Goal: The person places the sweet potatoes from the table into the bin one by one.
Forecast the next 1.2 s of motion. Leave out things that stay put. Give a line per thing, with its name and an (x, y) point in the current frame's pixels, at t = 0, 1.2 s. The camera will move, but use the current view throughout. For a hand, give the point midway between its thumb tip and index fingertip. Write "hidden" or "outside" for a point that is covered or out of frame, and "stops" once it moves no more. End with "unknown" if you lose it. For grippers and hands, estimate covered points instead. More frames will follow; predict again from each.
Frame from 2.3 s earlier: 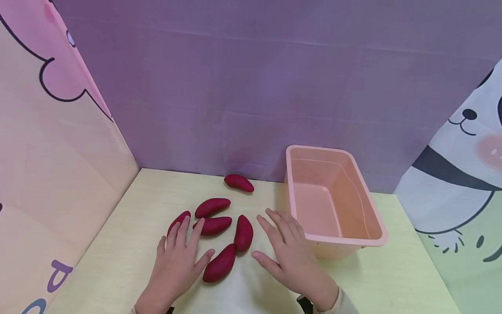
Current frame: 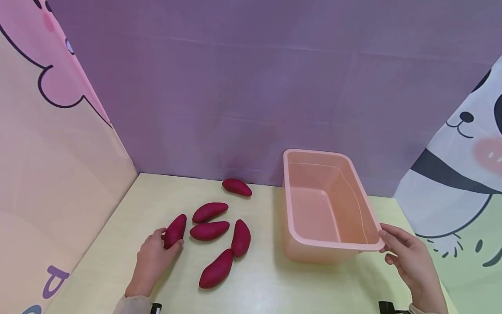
dark red sweet potato: (175, 231) (196, 215)
left hand: (169, 234) (184, 216)

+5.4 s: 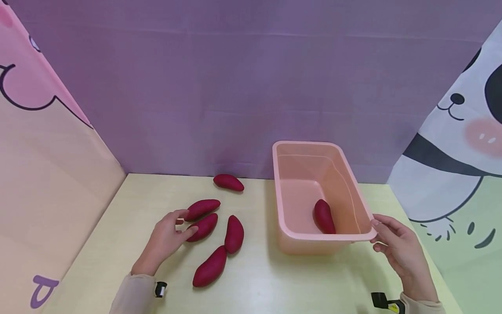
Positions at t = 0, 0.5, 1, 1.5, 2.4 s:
dark red sweet potato: (202, 227) (201, 228) (201, 227) (201, 227) (207, 213)
left hand: (188, 217) (192, 226) (191, 228) (191, 228) (198, 215)

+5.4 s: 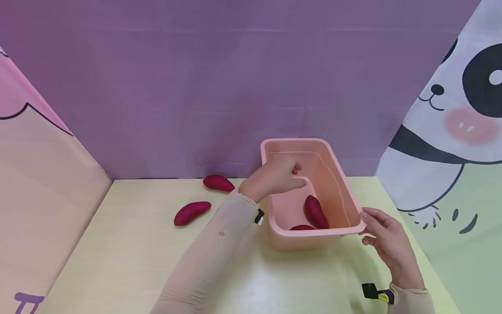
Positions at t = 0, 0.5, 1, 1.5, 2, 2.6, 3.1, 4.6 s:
dark red sweet potato: (199, 272) (199, 272) (199, 272) (202, 271) (203, 270) (203, 269) (205, 253) (305, 158)
left hand: (293, 179) (240, 200) (205, 230) (194, 263) (196, 270) (196, 268) (199, 251) (296, 159)

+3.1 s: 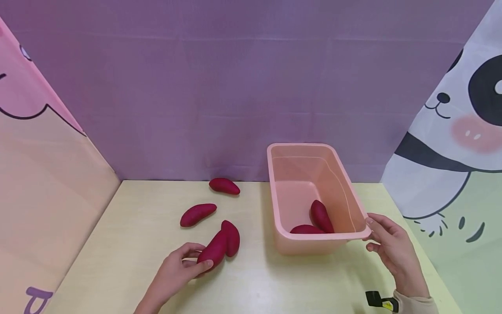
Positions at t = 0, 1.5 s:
dark red sweet potato: (213, 252) (313, 162)
left hand: (205, 252) (302, 163)

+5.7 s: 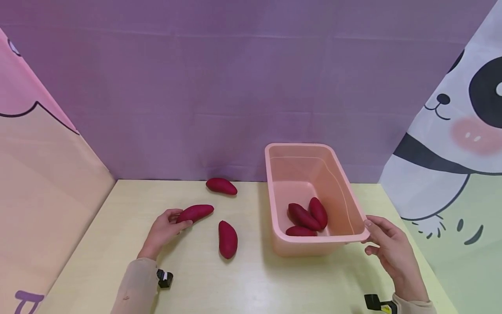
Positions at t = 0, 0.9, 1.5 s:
dark red sweet potato: (195, 214) (199, 209) (223, 186)
left hand: (183, 215) (187, 208) (208, 186)

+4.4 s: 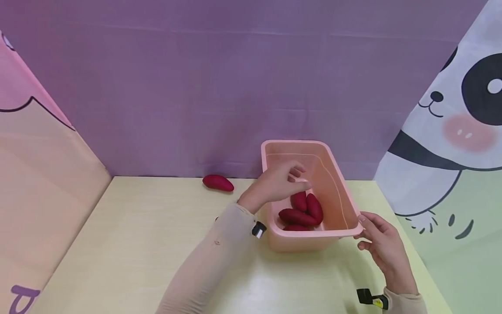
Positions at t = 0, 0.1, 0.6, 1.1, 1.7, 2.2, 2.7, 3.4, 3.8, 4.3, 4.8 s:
dark red sweet potato: hidden hidden (224, 237) (224, 237) (224, 235) (225, 232) (225, 233) (231, 204) (248, 172) (296, 148) (313, 161)
left hand: (299, 178) (287, 181) (228, 214) (212, 232) (216, 232) (216, 233) (217, 235) (224, 207) (241, 177) (287, 152) (305, 168)

